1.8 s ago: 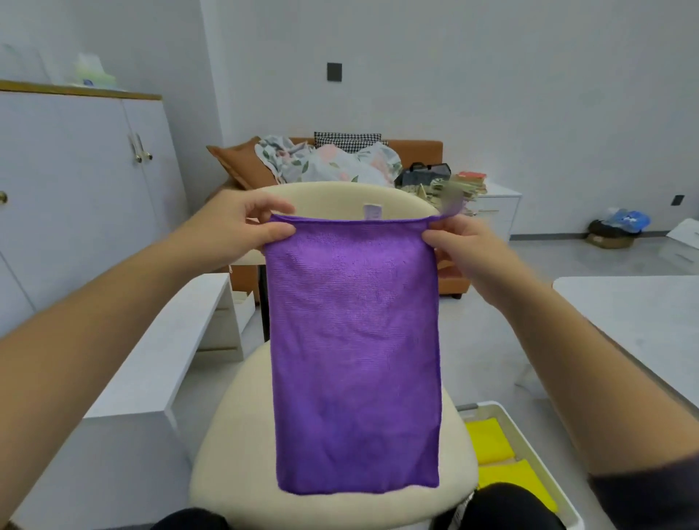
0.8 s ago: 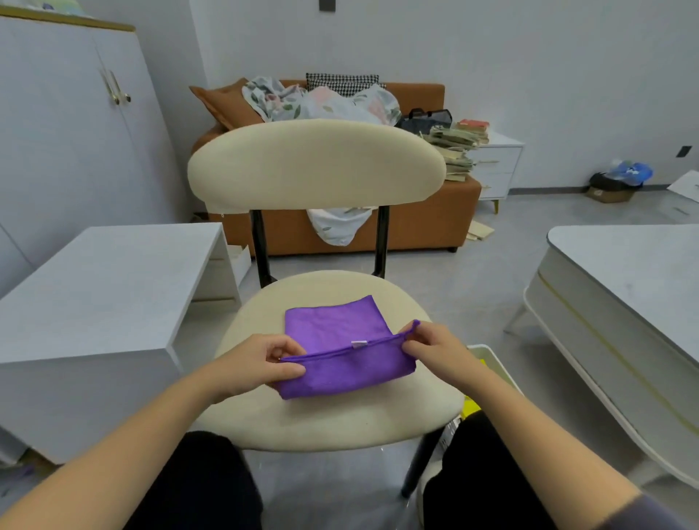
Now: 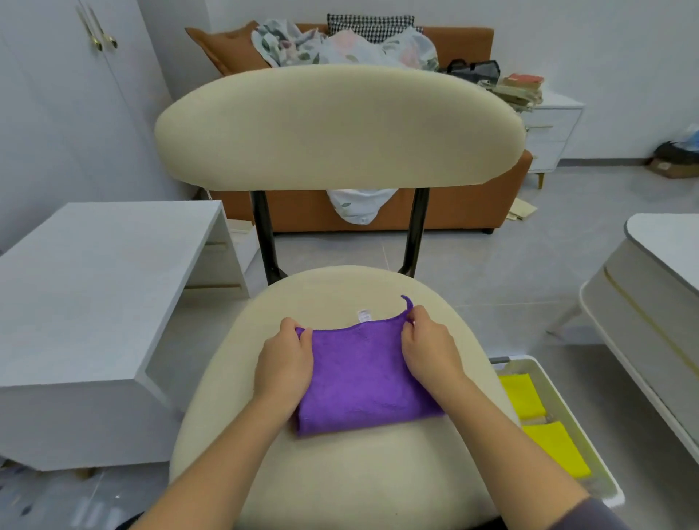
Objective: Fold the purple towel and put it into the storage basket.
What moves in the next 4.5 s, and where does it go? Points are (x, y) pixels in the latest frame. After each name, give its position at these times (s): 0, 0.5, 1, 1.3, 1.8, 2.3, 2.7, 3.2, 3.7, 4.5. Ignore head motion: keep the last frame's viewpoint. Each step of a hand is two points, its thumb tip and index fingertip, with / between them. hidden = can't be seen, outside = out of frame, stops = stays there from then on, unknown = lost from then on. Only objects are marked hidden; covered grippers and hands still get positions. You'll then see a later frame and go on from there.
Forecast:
purple towel: (362, 375) (366, 379) (362, 372) (360, 375) (365, 375) (365, 375) (356, 376) (378, 351) (367, 357) (371, 343)
left hand: (302, 323)/(297, 335) (298, 359)/(293, 357) (299, 370)/(304, 380) (305, 385)/(294, 387) (337, 368)/(321, 331) (335, 363)/(320, 333) (304, 331)/(307, 328) (351, 395)/(357, 384) (320, 345)/(336, 353) (342, 357)/(340, 370)
right hand: (412, 320)/(409, 323) (407, 313)/(428, 307) (336, 367)/(334, 328) (339, 368)/(333, 329) (348, 364)/(357, 324) (401, 337)/(408, 308) (388, 350)/(380, 334) (438, 374)/(391, 335) (404, 386)/(377, 359) (409, 353)/(402, 357)

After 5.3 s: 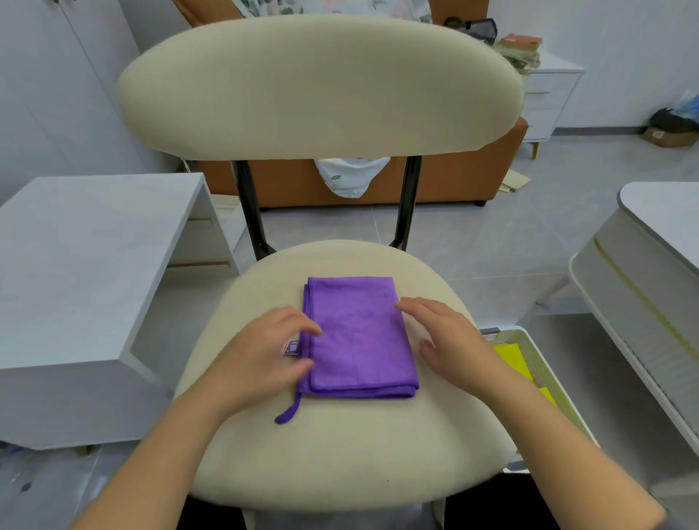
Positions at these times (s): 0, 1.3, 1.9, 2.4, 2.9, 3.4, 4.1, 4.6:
purple towel: (357, 337) (361, 334) (359, 334) (347, 356) (341, 333) (352, 360) (346, 328) (347, 325)
left hand: (314, 361)/(319, 333) (302, 351)/(333, 313) (317, 339)/(342, 320) (276, 374)/(309, 330) (314, 349)/(325, 331) (294, 405)/(323, 380) (300, 305)/(299, 328) (288, 309)/(296, 290)
right hand: (431, 338)/(396, 302) (399, 338)/(378, 320) (400, 332)/(398, 341) (374, 380)/(356, 347) (364, 332)/(375, 349) (403, 388)/(377, 354) (391, 302)/(395, 323) (382, 290)/(396, 288)

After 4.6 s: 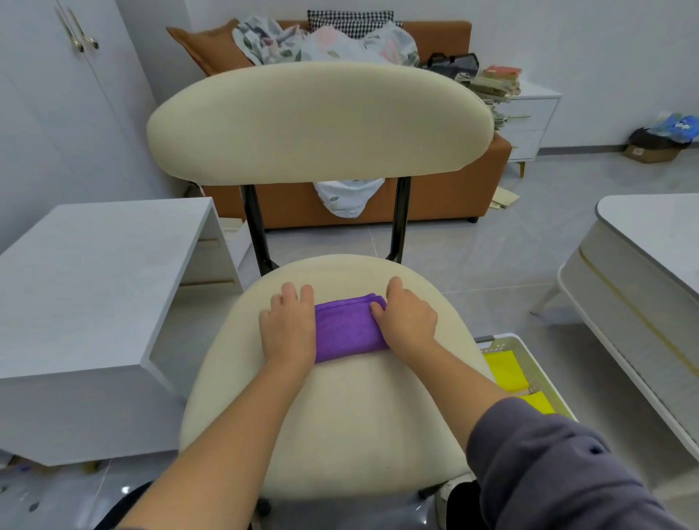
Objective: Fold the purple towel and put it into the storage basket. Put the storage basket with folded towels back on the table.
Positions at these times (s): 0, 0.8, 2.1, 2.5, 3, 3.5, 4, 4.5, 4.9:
purple towel: (347, 328) (395, 314) (489, 374) (492, 372) (486, 375) stops
left hand: (293, 316)/(300, 299) (390, 298)/(390, 307) (463, 362)/(460, 355) (478, 375)/(474, 356) (517, 318)/(511, 304) (489, 294)/(489, 288) (488, 320)/(482, 315) (492, 344)/(485, 336) (473, 343)/(466, 339)
right hand: (378, 297)/(391, 295) (425, 314)/(427, 260) (507, 380)/(515, 366) (515, 383)/(513, 374) (551, 344)/(540, 324) (509, 331)/(501, 326) (540, 388)/(536, 386) (557, 455)/(559, 467) (550, 454)/(550, 463)

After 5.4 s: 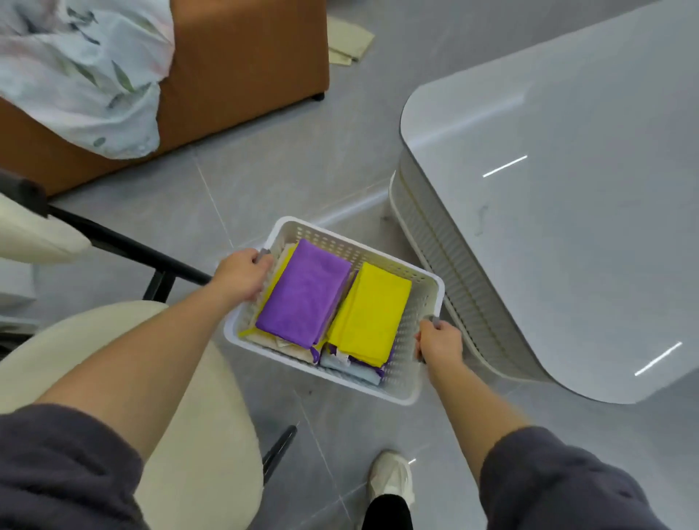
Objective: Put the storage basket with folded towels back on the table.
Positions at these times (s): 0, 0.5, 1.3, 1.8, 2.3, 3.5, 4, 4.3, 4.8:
purple towel: (305, 294) (345, 242) outside outside outside outside outside outside outside
white storage basket: (336, 311) (423, 245) outside outside outside outside outside outside outside
left hand: (268, 255)/(266, 272) (244, 164)/(249, 197) outside outside outside outside outside outside outside
right hand: (424, 326)/(421, 331) (651, 200)/(663, 218) outside outside outside outside outside outside outside

